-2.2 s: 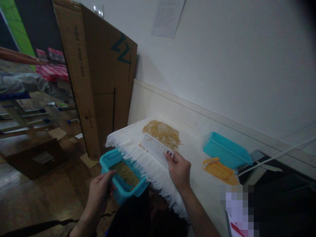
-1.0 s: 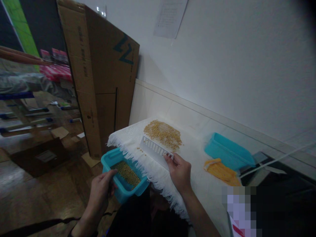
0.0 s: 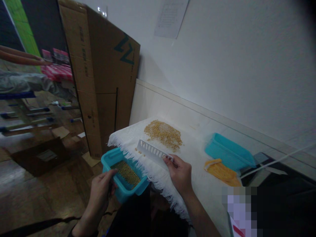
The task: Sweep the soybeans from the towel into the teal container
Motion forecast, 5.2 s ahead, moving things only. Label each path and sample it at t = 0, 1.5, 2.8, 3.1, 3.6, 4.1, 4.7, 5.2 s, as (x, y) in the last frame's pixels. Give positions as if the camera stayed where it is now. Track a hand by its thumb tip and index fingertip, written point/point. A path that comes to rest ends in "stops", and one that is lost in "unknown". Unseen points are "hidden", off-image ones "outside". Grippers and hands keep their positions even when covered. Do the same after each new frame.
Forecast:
teal container with clip handles: (125, 174) (119, 172) stops
white slotted plastic scraper: (154, 155) (155, 145) (160, 150) (162, 155) (168, 149) (162, 140) (158, 140) (155, 141)
left hand: (117, 169)/(114, 182) (112, 166)/(108, 179) stops
right hand: (165, 159)/(163, 158) (162, 149)/(161, 152) (168, 151)/(167, 151) (171, 157)/(169, 157) (177, 150)/(176, 150) (169, 143)/(169, 142) (164, 142)/(164, 141) (162, 142)/(162, 144)

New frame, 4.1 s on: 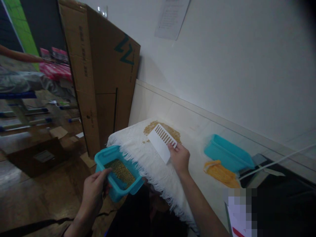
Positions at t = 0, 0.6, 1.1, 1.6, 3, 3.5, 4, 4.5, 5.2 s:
white slotted plastic scraper: (162, 142) (158, 141) (155, 142) (151, 145) (148, 146) (147, 147) (141, 158) (157, 151) (166, 142)
right hand: (169, 144)/(168, 144) (164, 143)/(164, 142) (162, 144)/(161, 145) (159, 148)/(158, 148) (157, 149)/(155, 150) (156, 151)/(154, 151) (154, 161)/(152, 161) (166, 151)/(165, 151) (172, 144)/(171, 144)

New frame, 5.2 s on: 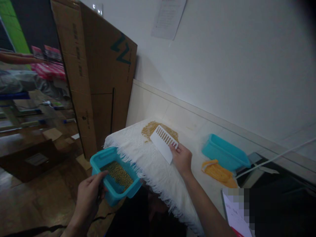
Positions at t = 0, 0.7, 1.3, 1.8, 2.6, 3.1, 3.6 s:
white slotted plastic scraper: (164, 143) (160, 143) (156, 145) (156, 147) (154, 148) (152, 149) (147, 148)
right hand: (171, 145)/(170, 146) (166, 145)/(165, 144) (163, 147)/(162, 146) (163, 149)/(162, 147) (161, 150)/(160, 148) (160, 153)/(158, 152) (155, 152)/(154, 152)

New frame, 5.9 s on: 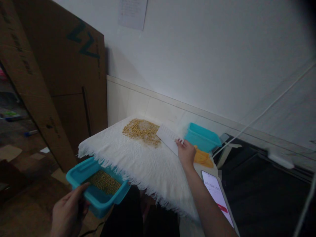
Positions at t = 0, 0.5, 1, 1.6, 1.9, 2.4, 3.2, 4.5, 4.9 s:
teal container with clip handles: (98, 185) (107, 191) (117, 195) (123, 198) stops
white slotted plastic scraper: (169, 139) (165, 144) (160, 145) (157, 148) (154, 149) (155, 149) (153, 151) (155, 150) (151, 154)
left hand: (88, 184)/(89, 194) (98, 184)/(95, 201) (110, 187)/(108, 205) (117, 188)/(115, 208) stops
right hand: (177, 140)/(177, 144) (172, 148)/(171, 149) (170, 150)/(169, 150) (168, 152)/(165, 151) (166, 154)/(163, 153) (167, 153)/(165, 152) (165, 155)/(163, 154) (166, 153)/(164, 153) (163, 156)/(162, 157)

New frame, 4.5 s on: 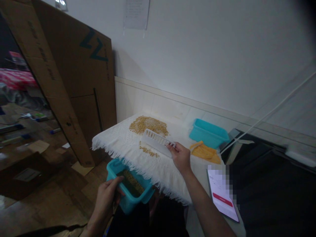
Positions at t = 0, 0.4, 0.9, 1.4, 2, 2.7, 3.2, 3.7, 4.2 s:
white slotted plastic scraper: (158, 143) (154, 146) (154, 146) (155, 141) (149, 138) (146, 138) (146, 139) (155, 137) (150, 138)
right hand: (168, 146)/(167, 146) (165, 148)/(164, 150) (165, 149)/(164, 150) (165, 142)/(165, 144) (157, 137)/(158, 138) (153, 138)/(154, 137) (153, 139)/(154, 138) (162, 136)/(164, 135) (159, 136)/(160, 136)

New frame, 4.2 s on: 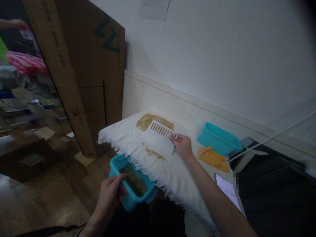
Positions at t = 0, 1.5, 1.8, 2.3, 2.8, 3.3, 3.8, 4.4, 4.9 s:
white slotted plastic scraper: (159, 138) (190, 162) (189, 165) (186, 169) (184, 172) (180, 172) (183, 164) (181, 169) (175, 166)
left hand: (127, 172)/(125, 189) (131, 173)/(129, 190) (133, 174)/(131, 192) (132, 174)/(130, 191) (132, 174)/(130, 192) (130, 174)/(128, 192) stops
right hand: (169, 137)/(169, 137) (201, 169)/(201, 168) (202, 174)/(200, 174) (198, 179)/(196, 179) (197, 180)/(194, 181) (192, 182)/(189, 181) (195, 173)/(194, 174) (193, 178)/(191, 179) (186, 176)/(185, 175)

